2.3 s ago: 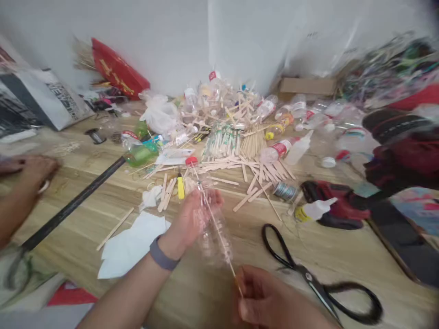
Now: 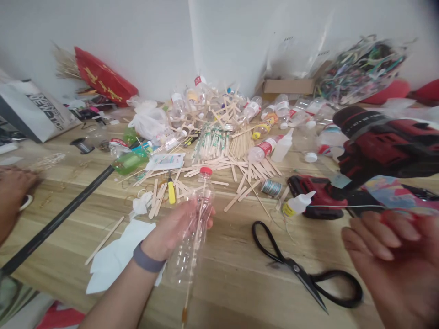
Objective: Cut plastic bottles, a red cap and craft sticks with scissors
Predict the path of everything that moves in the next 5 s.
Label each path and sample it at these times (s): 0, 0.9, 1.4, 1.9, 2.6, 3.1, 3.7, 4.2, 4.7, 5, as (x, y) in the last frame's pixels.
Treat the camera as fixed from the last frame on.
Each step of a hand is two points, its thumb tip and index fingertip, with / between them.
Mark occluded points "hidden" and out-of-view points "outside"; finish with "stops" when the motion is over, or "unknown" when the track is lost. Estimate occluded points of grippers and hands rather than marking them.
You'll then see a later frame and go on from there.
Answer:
clear plastic bottle toy with red cap and craft-stick propeller: (194, 233) (213, 262) (197, 235) (199, 247) (214, 269) (198, 237) (204, 243) (215, 267) (232, 232) (205, 203)
red plastic pull ring on a string: (398, 218) (268, 237) (319, 230) (397, 219) (261, 239) (394, 220) (398, 218) (276, 261) (335, 248) (399, 229)
left hand: (199, 200)/(209, 202) (225, 230)/(234, 230) (207, 205)/(215, 208) (209, 212)/(220, 212) (232, 239)/(239, 233) (206, 205)/(216, 208) (210, 216)/(220, 214) (213, 267)/(243, 239) (223, 264)/(237, 199) (213, 219)/(213, 179)
right hand: (406, 205)/(395, 248) (274, 233)/(272, 258) unknown

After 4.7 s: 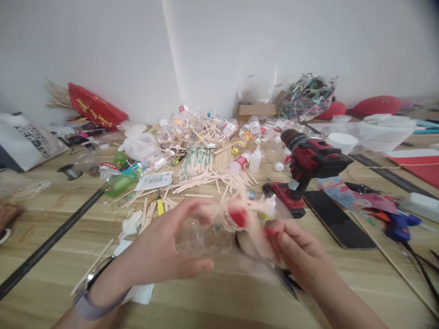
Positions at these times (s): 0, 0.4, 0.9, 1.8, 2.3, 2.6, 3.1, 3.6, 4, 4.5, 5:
clear plastic bottle toy with red cap and craft-stick propeller: (208, 233) (185, 211) (168, 206) (223, 234) (206, 224) (196, 221) (208, 233) (192, 226) (184, 221) (190, 219) (206, 228)
red plastic pull ring on a string: (272, 231) (310, 211) (366, 204) (260, 234) (283, 221) (306, 213) (285, 223) (343, 207) (396, 210) (319, 212) (293, 225)
left hand: (202, 262)/(211, 206) (193, 225)/(190, 192) (174, 214)/(169, 187) (219, 241)/(223, 212) (206, 231)/(208, 205) (199, 228)/(200, 202) (201, 230)/(210, 210) (193, 226)/(198, 208) (190, 222)/(188, 202) (192, 221)/(191, 201) (202, 228)/(206, 210)
right hand: (275, 232)/(268, 247) (316, 200)/(318, 222) (365, 191)/(362, 222) (269, 230)/(260, 246) (289, 213)/(286, 234) (309, 204)/(315, 232) (289, 213)/(290, 236) (343, 194)/(356, 225) (390, 201)/(404, 226) (328, 203)/(328, 227) (302, 217)/(299, 239)

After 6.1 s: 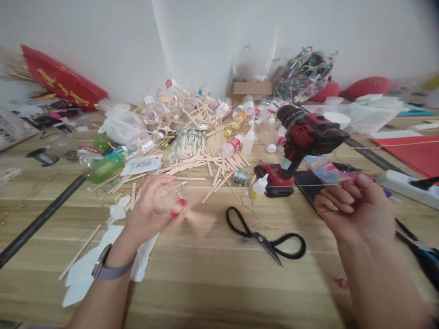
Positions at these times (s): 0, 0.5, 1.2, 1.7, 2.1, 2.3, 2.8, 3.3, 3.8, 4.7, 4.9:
clear plastic bottle toy with red cap and craft-stick propeller: (169, 198) (159, 191) (194, 239) (193, 245) (195, 239) (194, 242) (194, 239) (171, 218) (177, 227) (195, 246) (192, 242)
red plastic pull ring on a string: (350, 181) (365, 183) (258, 215) (257, 216) (245, 219) (241, 219) (249, 216) (344, 183) (372, 182) hidden hidden
left hand: (182, 204)/(174, 179) (172, 197)/(161, 172) (202, 216)/(212, 202) (202, 216)/(214, 209) (199, 212)/(213, 208) (199, 213)/(213, 206) (200, 213)/(211, 208) (172, 190)/(182, 190) (180, 194)/(190, 189) (203, 220)/(220, 212) (201, 217)/(214, 210)
right hand: (349, 178)/(364, 200) (369, 172)/(372, 199) (271, 210)/(266, 233) (265, 209)/(260, 231) (252, 213)/(250, 235) (247, 216)/(246, 235) (253, 210)/(251, 232) (337, 174)/(349, 203) (381, 168)/(374, 201) (227, 225)/(221, 220) (237, 219)/(237, 233)

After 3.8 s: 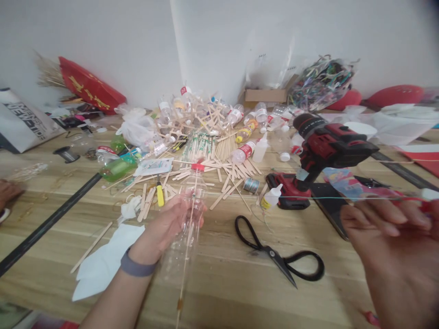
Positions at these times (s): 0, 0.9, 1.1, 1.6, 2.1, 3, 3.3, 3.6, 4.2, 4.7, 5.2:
clear plastic bottle toy with red cap and craft-stick propeller: (187, 233) (205, 255) (202, 251) (199, 239) (199, 241) (198, 250) (206, 258) (204, 256) (192, 246) (191, 223) (193, 225)
red plastic pull ring on a string: (408, 202) hidden hidden (226, 215) stops
left hand: (192, 200)/(200, 195) (215, 229)/(231, 221) (213, 225)/(225, 219) (210, 221)/(216, 208) (210, 229)/(218, 211) (200, 221)/(219, 219) (218, 241)/(233, 223) (212, 237)/(231, 222) (192, 220)/(216, 212) (186, 192)/(194, 195) (183, 189)/(192, 193)
right hand: (420, 187)/(412, 225) (239, 236)/(231, 229) (249, 231)/(248, 245) (256, 228)/(252, 239) (257, 223)/(255, 235) (240, 238)/(230, 229) (252, 226)/(255, 200) (245, 232)/(237, 215) (236, 251)/(237, 266) (223, 260)/(218, 271) (208, 318)/(225, 300)

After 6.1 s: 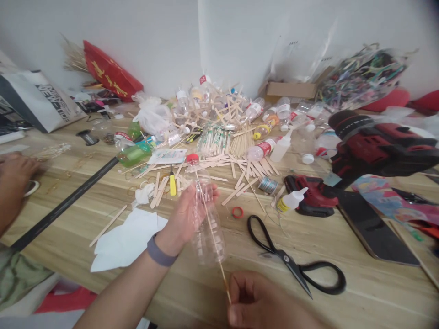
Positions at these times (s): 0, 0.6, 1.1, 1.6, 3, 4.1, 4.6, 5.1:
clear plastic bottle toy with red cap and craft-stick propeller: (206, 219) (206, 222) (206, 222) (206, 222) (202, 200) hidden hidden (211, 209)
red plastic pull ring on a string: (237, 212) (237, 212) (226, 197) (216, 183) (219, 190) hidden hidden hidden
left hand: (196, 183)/(206, 185) (197, 183)/(206, 184) (198, 184)/(208, 186) (197, 181)/(207, 184) (212, 185)/(222, 172) unknown
right hand: (220, 325)/(236, 308) (223, 321)/(230, 299) (220, 323)/(229, 308) (221, 317)/(226, 316) (261, 231)/(254, 217) (296, 218)/(241, 191) (283, 208)/(240, 178) (252, 199)/(235, 177)

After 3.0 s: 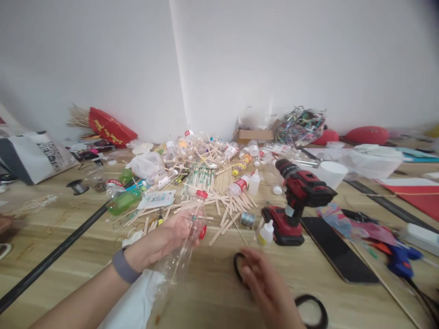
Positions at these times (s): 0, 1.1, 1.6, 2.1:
clear plastic bottle toy with red cap and craft-stick propeller: (184, 244) hidden hidden (195, 252)
right hand: (240, 268)/(235, 255) (244, 251)/(215, 231) (238, 243)/(213, 220) (221, 238)/(213, 218)

